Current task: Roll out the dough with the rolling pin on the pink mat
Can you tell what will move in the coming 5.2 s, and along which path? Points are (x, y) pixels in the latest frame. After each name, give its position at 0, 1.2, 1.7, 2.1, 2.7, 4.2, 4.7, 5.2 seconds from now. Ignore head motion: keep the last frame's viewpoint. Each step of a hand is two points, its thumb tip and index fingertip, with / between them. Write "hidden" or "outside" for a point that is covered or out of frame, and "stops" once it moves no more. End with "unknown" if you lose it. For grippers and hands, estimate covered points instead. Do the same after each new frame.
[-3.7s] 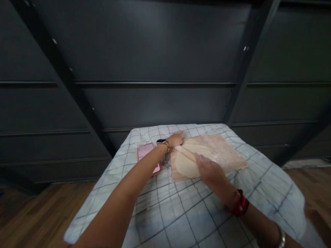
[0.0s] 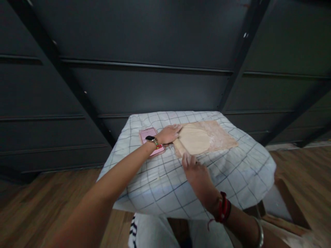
wooden rolling pin: (180, 148) (190, 147) (188, 152) (196, 144) (190, 152) (193, 137) (190, 135) (183, 139)
left hand: (177, 135)/(182, 127) (182, 132)/(185, 125) (181, 138)/(185, 130) (185, 132)/(186, 124) (180, 139)/(181, 131) unknown
right hand: (191, 165)/(185, 155) (204, 158)/(200, 149) (203, 165)/(198, 156) (210, 154)/(210, 151) (207, 164)/(204, 160) (204, 142)/(205, 139) (194, 140)/(195, 138) (191, 147)/(185, 140)

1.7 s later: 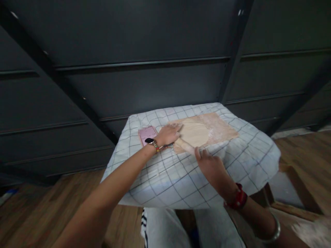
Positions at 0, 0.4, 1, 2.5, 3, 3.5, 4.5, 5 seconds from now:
wooden rolling pin: (187, 147) (195, 139) (189, 147) (191, 132) (187, 131) (181, 135) (182, 135) (190, 129)
left hand: (179, 134)/(182, 126) (183, 128)/(184, 119) (178, 135)/(179, 127) unknown
right hand: (202, 159)/(197, 151) (209, 147)/(209, 145) (206, 158)/(203, 154) (202, 136)/(204, 133) (192, 134)/(193, 132) (189, 142)/(183, 136) (190, 147)/(183, 141) (200, 136)/(198, 131)

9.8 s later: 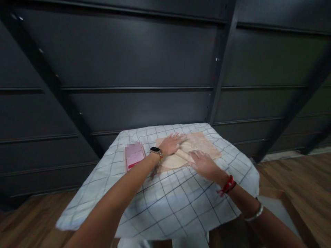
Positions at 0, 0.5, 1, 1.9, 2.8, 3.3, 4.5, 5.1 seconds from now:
wooden rolling pin: (185, 156) (192, 150) (183, 154) (185, 149) (186, 147) stops
left hand: (178, 145)/(185, 138) (185, 133)/(187, 126) (180, 147)/(182, 139) (182, 138)/(186, 133) (181, 136)/(183, 132) (185, 143)/(184, 139) (181, 140)/(183, 135) (182, 142)/(182, 138)
right hand: (191, 163)/(189, 154) (201, 152)/(196, 149) (187, 160)/(187, 154) (190, 151)/(188, 147) (192, 147)/(193, 141) (194, 150)/(192, 145) (193, 141)/(191, 138) (190, 140)/(190, 137)

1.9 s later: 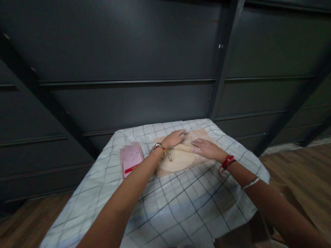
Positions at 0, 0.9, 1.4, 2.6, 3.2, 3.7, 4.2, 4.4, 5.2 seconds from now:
left hand: (183, 137)/(187, 131) (182, 134)/(184, 131) (187, 142)/(185, 138) (182, 139)/(184, 134) (184, 142)/(183, 137) (183, 148)/(182, 144) (178, 146)/(177, 143) (183, 151)/(182, 146) (176, 148)/(174, 144)
right hand: (193, 150)/(190, 146) (195, 146)/(195, 139) (197, 150)/(195, 145) (196, 140)/(193, 136) (193, 139)/(191, 135) (188, 143)/(185, 138) (190, 139)/(186, 134) (191, 139)/(187, 135) (186, 139)/(181, 132)

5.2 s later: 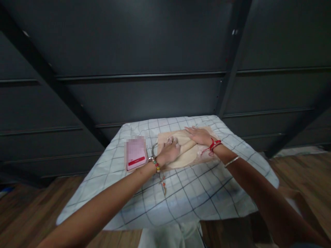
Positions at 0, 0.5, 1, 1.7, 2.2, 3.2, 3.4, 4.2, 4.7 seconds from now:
wooden rolling pin: (187, 146) (192, 148) (199, 150) (184, 143) (188, 148) (188, 146) (185, 143) (193, 151) (199, 155)
left hand: (178, 144)/(177, 140) (185, 151)/(181, 144) (197, 163)/(192, 149) (173, 138)/(171, 135) (180, 147)/(177, 141) (178, 143)/(175, 137) (174, 137)/(172, 132) (187, 160)/(183, 147) (196, 177)/(191, 158)
right hand: (189, 135)/(185, 129) (195, 138)/(190, 133) (203, 144)/(199, 140) (189, 133)/(186, 130) (194, 138)/(188, 132) (194, 139)/(190, 136) (188, 134)/(186, 129) (198, 150)/(196, 145) (206, 161)/(201, 150)

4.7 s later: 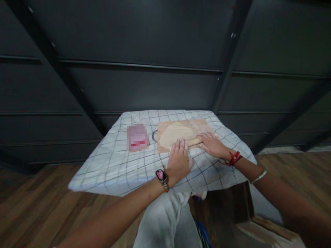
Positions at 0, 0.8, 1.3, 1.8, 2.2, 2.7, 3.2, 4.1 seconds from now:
wooden rolling pin: (193, 141) (184, 131) (183, 130) (191, 138) (191, 140) (194, 142) (192, 140) (184, 133)
left hand: (190, 158)/(186, 143) (177, 126)/(174, 120) (176, 124)/(173, 120) (187, 141)/(183, 132) (185, 140)/(184, 132) (188, 142)/(186, 135) (186, 137)/(184, 131) (179, 124)/(178, 124)
right hand: (199, 146)/(196, 138) (185, 123)/(186, 117) (183, 121)/(185, 116) (195, 138)/(194, 133) (195, 137)/(192, 134) (197, 139)/(193, 134) (196, 137)/(191, 133) (185, 127)/(185, 124)

